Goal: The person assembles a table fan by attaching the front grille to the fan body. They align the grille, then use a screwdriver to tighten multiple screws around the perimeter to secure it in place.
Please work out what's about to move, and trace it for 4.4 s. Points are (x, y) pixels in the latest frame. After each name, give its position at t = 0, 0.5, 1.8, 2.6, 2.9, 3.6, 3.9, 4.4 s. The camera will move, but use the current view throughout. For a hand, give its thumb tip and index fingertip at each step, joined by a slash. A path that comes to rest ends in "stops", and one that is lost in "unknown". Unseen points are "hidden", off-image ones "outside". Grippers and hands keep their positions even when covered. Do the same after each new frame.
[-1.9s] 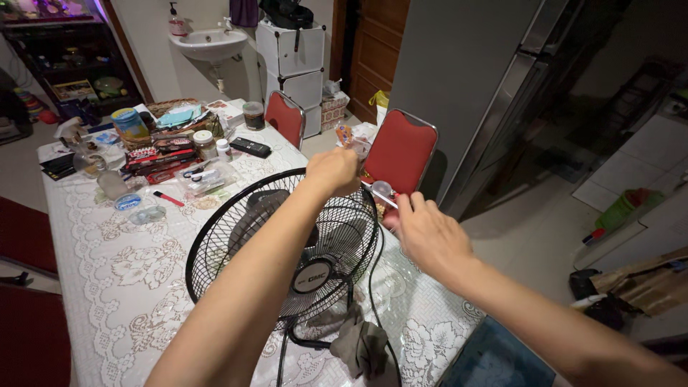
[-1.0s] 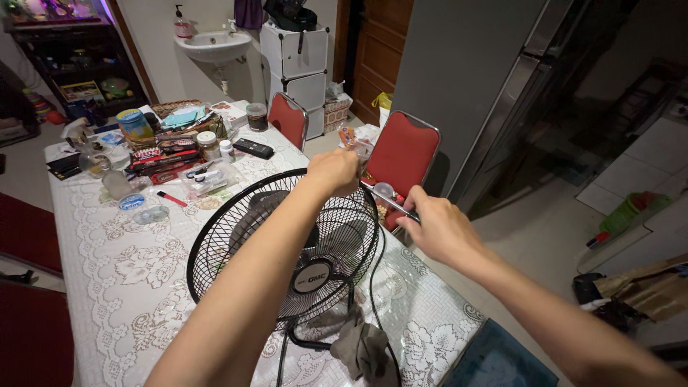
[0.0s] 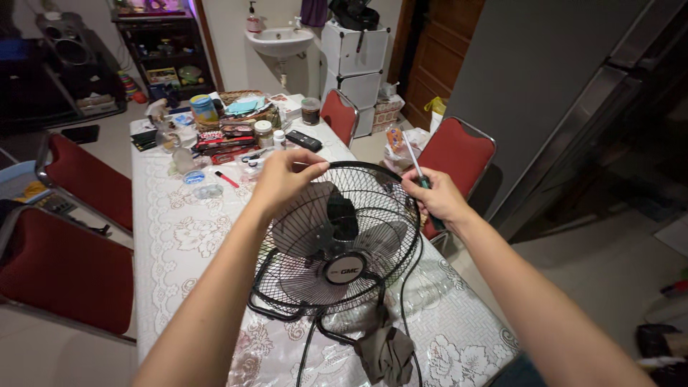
black table fan with wire grille: (334, 242) (330, 243) (342, 236) (310, 244) stops
screwdriver with green and black handle: (420, 175) (423, 175) (415, 286) (400, 293) (395, 323) outside outside (269, 370)
left hand: (325, 167)/(323, 165) (264, 207)/(264, 191) (234, 250)/(233, 245) (227, 247)/(227, 244) (231, 245)/(230, 244) stops
right hand: (402, 182)/(402, 182) (407, 181)/(402, 180) (417, 256)/(411, 259) (413, 261)/(401, 273) (404, 281)/(400, 288) outside outside (255, 384)/(258, 382)

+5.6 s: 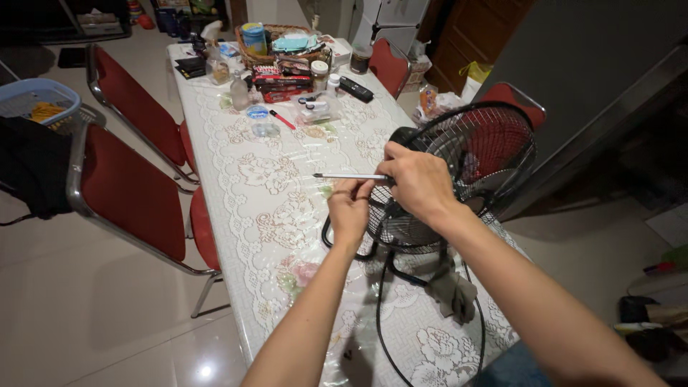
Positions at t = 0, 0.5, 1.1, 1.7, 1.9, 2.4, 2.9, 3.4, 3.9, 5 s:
screwdriver with green and black handle: (374, 176) (368, 174) (361, 187) (362, 195) (367, 195) (367, 195) (422, 243) (410, 227) (407, 227) (419, 240)
right hand: (398, 186)/(382, 175) (389, 177)/(380, 172) (380, 199)/(377, 189) (375, 197)/(376, 180) (373, 197)/(376, 179) (376, 202)/(376, 179) (410, 247)/(422, 236) (412, 245)/(416, 222) (409, 243)/(415, 221) (408, 242)/(405, 234)

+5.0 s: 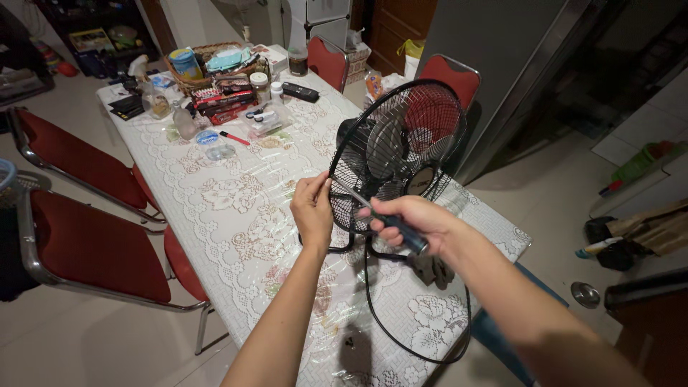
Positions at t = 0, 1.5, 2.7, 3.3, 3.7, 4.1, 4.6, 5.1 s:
screwdriver with green and black handle: (382, 216) (374, 210) (377, 215) (370, 205) (379, 210) (375, 214) (405, 231) (379, 320)
left hand: (328, 181)/(326, 171) (325, 176)/(324, 176) (324, 183)/(324, 173) (323, 183)/(322, 173) (322, 182)/(321, 172) (323, 182)/(323, 172) (326, 196)/(324, 185) (341, 228)/(337, 224)
right hand: (372, 220)/(368, 214) (373, 219)/(385, 217) (374, 210)/(370, 218) (374, 204)/(379, 217) (379, 219)/(390, 209) (375, 219)/(384, 216) (405, 247)/(403, 234) (378, 330)/(379, 325)

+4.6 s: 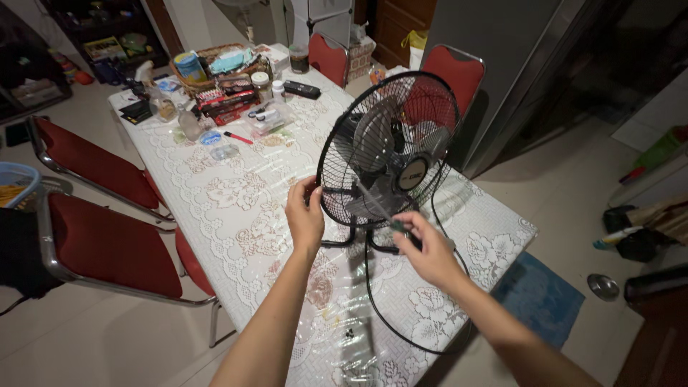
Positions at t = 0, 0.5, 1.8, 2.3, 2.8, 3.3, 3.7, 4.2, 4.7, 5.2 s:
screwdriver with green and black handle: (394, 223) (377, 313) (381, 269) (360, 247) (359, 242) (357, 241) (358, 243) (360, 243) (369, 254) (417, 247)
left hand: (316, 189)/(314, 179) (336, 222)/(332, 218) (342, 229)/(342, 226) (341, 229)/(341, 227) (344, 223)/(345, 227) (344, 222)/(344, 225) (343, 223)/(342, 225) (344, 225)/(342, 228) (346, 227)/(347, 225) (343, 222)/(345, 222)
right hand: (394, 239)/(394, 226) (375, 322)/(376, 317) (370, 261)/(366, 261) (357, 233)/(352, 239) (353, 229)/(345, 233) (350, 229)/(343, 230) (350, 230)/(344, 229) (348, 228)/(349, 229) (360, 238)/(358, 239) (414, 234)/(405, 232)

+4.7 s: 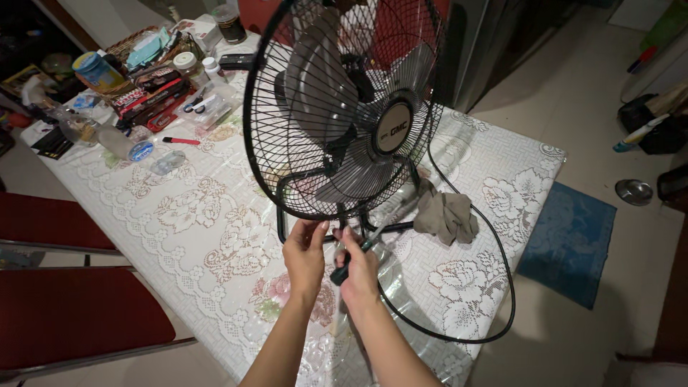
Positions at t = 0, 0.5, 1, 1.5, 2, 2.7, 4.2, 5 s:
black table fan with wire grille: (342, 113) (340, 113) (335, 110) (318, 117) (312, 119) (314, 124) (319, 123) (324, 125)
screwdriver with green and black handle: (364, 248) (425, 220) (432, 202) (432, 194) (438, 191) (420, 196) (409, 215) (421, 200)
left hand: (323, 223)/(324, 220) (319, 217)/(322, 215) (319, 219)/(321, 218) (376, 215)/(366, 206) (395, 202)/(383, 192) (391, 198)/(392, 194) (399, 194)/(396, 188) (398, 199)/(396, 194)
right hand: (348, 230)/(345, 232) (417, 205)/(405, 204) (421, 193)/(414, 199) (417, 189)/(415, 193) (419, 189)/(420, 189) (403, 190)/(403, 190) (401, 197)/(401, 194) (408, 194)/(408, 191)

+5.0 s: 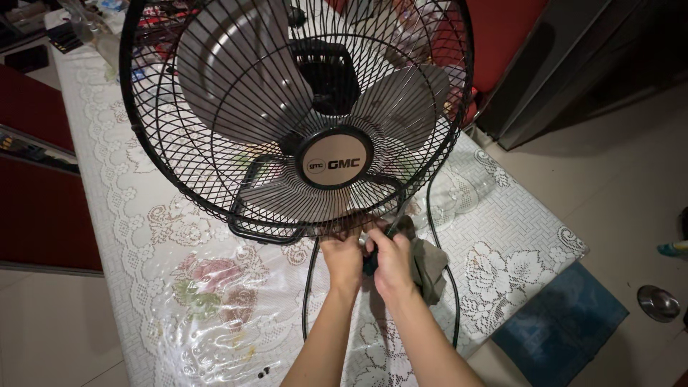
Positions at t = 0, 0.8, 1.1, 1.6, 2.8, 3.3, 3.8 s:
black table fan with wire grille: (304, 118) (310, 118) (309, 116) (314, 123) (317, 120) stops
screwdriver with green and black handle: (382, 243) (382, 256) (383, 255) (392, 244) (383, 265) (381, 259) (391, 276)
right hand: (371, 230)/(371, 227) (372, 229)/(373, 232) (373, 229)/(373, 235) (378, 225)/(383, 232) (387, 296)/(389, 263) (386, 293)/(388, 262) (387, 290)/(395, 271)

